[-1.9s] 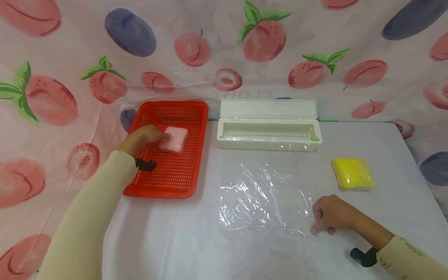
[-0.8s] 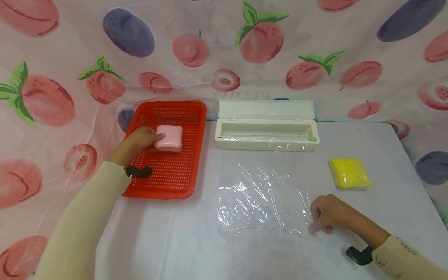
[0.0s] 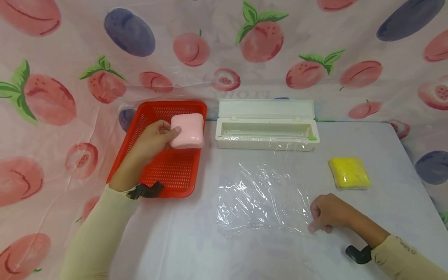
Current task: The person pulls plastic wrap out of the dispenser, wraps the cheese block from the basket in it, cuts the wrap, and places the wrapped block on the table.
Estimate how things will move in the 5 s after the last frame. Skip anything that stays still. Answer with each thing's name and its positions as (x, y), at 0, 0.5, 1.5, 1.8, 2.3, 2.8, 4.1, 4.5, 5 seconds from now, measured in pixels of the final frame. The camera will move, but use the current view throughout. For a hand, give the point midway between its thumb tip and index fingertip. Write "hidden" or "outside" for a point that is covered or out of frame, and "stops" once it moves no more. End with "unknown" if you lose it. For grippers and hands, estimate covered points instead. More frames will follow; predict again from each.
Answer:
pink cheese block: (187, 131) (226, 147) (267, 189) stops
clear plastic wrap sheet: (263, 196) (263, 196) (263, 196) (263, 196) (263, 196) (265, 194) (266, 187) (266, 184) (266, 183)
left hand: (179, 131) (218, 147) (258, 190) (258, 191) (256, 195) (241, 238) (230, 207) (229, 193) (228, 184)
right hand: (315, 226) (315, 226) (315, 226) (315, 226) (315, 226) (317, 223) (314, 212) (310, 201) (310, 198)

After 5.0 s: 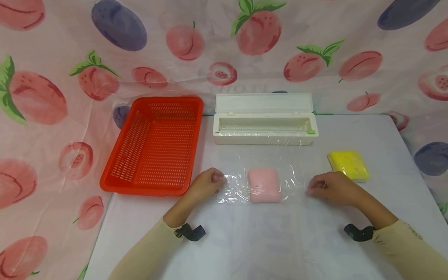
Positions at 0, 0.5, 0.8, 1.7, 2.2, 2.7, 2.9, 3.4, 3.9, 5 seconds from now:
pink cheese block: (265, 185) (265, 185) (265, 185) (263, 185) (263, 185) (262, 184) (262, 183) (263, 177) (263, 160) (261, 152)
clear plastic wrap sheet: (265, 178) (266, 178) (265, 177) (263, 176) (263, 176) (262, 174) (262, 174) (263, 170) (263, 158) (262, 150)
left hand: (226, 180) (245, 187) (245, 189) (257, 200) (257, 201) (256, 190) (257, 187) (257, 176) (254, 157) (252, 144)
right hand: (309, 192) (309, 180) (299, 190) (281, 194) (277, 202) (273, 196) (272, 194) (273, 181) (271, 156) (271, 142)

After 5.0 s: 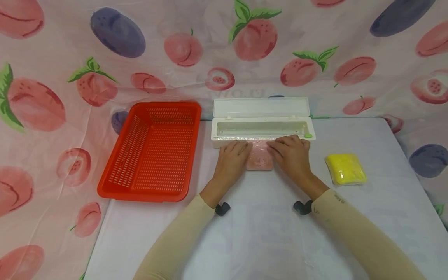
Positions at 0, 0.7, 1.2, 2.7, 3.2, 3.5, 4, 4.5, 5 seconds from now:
left hand: (250, 148) (261, 144) (292, 134) (308, 133) (305, 133) (300, 133) (297, 134) (295, 133) (287, 134)
right hand: (269, 146) (291, 142) (308, 138) (303, 138) stops

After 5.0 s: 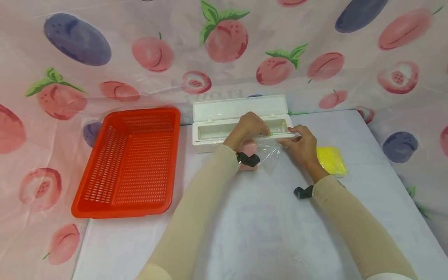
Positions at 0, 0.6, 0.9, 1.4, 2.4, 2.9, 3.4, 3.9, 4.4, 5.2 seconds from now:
left hand: (268, 132) (254, 135) (249, 135) (251, 136) (232, 137) (226, 138) (221, 138) (208, 137) (202, 133) (201, 138)

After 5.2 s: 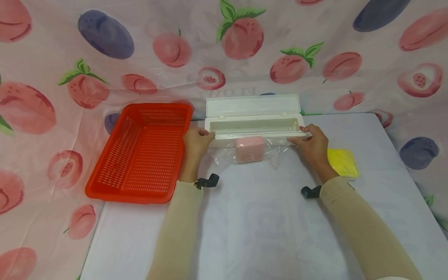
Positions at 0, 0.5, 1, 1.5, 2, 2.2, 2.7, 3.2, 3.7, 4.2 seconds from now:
clear plastic wrap sheet: (250, 150) (250, 150) (250, 150) (250, 150) (250, 150) (250, 150) (249, 166) stops
left hand: (212, 133) (210, 133) (209, 134) (209, 136) (210, 133) (210, 133) (210, 135) (208, 144) (215, 145) (213, 148)
right hand: (296, 135) (296, 135) (296, 134) (296, 135) (296, 134) (298, 135) (292, 138) (269, 147) (270, 154) (270, 160)

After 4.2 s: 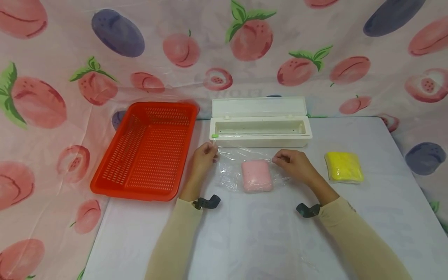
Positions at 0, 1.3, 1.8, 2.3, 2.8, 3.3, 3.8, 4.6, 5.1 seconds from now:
left hand: (218, 148) (218, 166) (215, 174) (235, 176) (233, 181) (242, 181) (250, 188) (232, 189) (225, 188)
right hand: (274, 161) (281, 168) (283, 170) (284, 174) (285, 177) (284, 176) (278, 185) (269, 183) (271, 181)

